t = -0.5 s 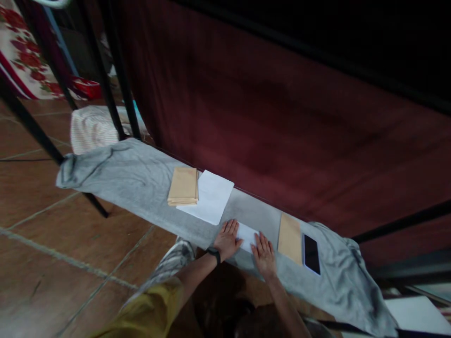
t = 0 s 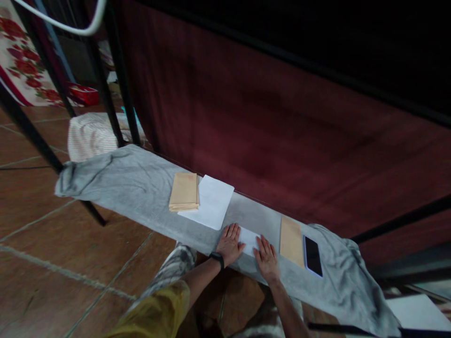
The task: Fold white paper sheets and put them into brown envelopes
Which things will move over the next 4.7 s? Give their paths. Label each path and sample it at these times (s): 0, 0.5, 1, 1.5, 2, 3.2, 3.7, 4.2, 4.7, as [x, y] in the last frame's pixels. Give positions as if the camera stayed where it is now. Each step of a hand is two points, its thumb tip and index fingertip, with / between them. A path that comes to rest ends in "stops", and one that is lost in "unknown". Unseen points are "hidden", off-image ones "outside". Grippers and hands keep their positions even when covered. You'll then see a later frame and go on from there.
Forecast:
left hand: [244, 244]/[240, 229] [244, 244]/[240, 229] [244, 245]/[241, 230] [245, 246]/[243, 230] [244, 246]/[241, 230] [239, 252]/[241, 235] [241, 263]/[246, 245] [242, 267]/[247, 247] [245, 243]/[246, 229]

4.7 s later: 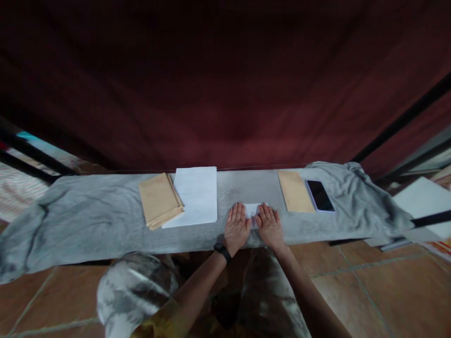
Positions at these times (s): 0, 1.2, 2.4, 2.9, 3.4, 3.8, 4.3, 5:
folded white paper sheet: [252, 215] [251, 214] [250, 215] [248, 214] [255, 206] [247, 214] stops
left hand: [248, 220]/[244, 206] [244, 218]/[238, 205] [240, 213]/[237, 205] [237, 217]/[229, 204] [243, 219]/[233, 208] [232, 216]/[235, 201] [249, 218]/[250, 206] [251, 224]/[247, 209]
right hand: [257, 217]/[259, 206] [263, 216]/[266, 205] [260, 220]/[265, 209] [258, 229]/[258, 213] [261, 214]/[253, 209] [270, 220]/[270, 209] [254, 219]/[253, 207] [253, 219]/[251, 207]

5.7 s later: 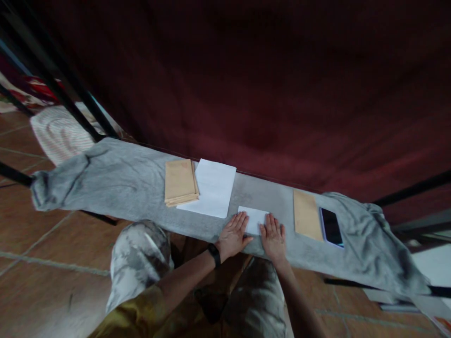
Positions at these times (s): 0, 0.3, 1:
left hand: [252, 239]/[248, 219] [251, 232]/[248, 216] [251, 229]/[245, 211]
right hand: [263, 228]/[267, 216] [262, 229]/[265, 217] [263, 232]/[262, 224]

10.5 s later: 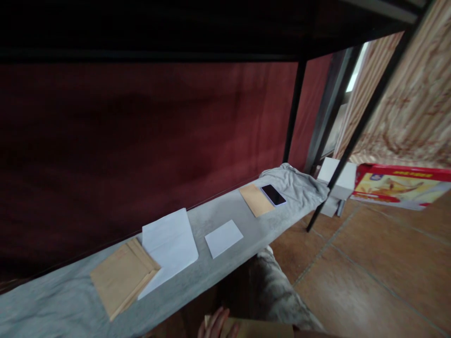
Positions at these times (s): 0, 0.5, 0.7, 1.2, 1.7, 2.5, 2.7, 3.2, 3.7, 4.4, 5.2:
folded white paper sheet: [224, 238] [224, 238] [224, 238] [224, 238] [224, 241] [242, 218] [244, 224] [245, 225] [245, 227] [247, 232] hidden
brown envelope: hidden hidden hidden [199, 283] [203, 292] [198, 291] [201, 286] [213, 257] [213, 255] [216, 257] [231, 250]

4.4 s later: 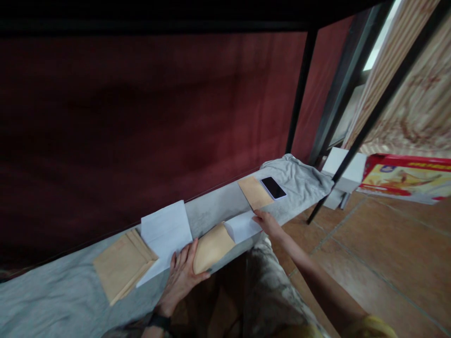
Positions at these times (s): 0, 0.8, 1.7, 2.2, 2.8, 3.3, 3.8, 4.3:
brown envelope: [211, 250] [225, 244] [232, 237] [231, 229] [221, 227] [222, 225] [219, 223] [219, 224]
left hand: [201, 270]/[195, 240] [218, 260]/[212, 230] [222, 249]/[220, 221] [223, 244]/[217, 220] [233, 241]/[231, 238] [228, 242]/[224, 241] [213, 236]/[208, 226] [227, 218]/[221, 207]

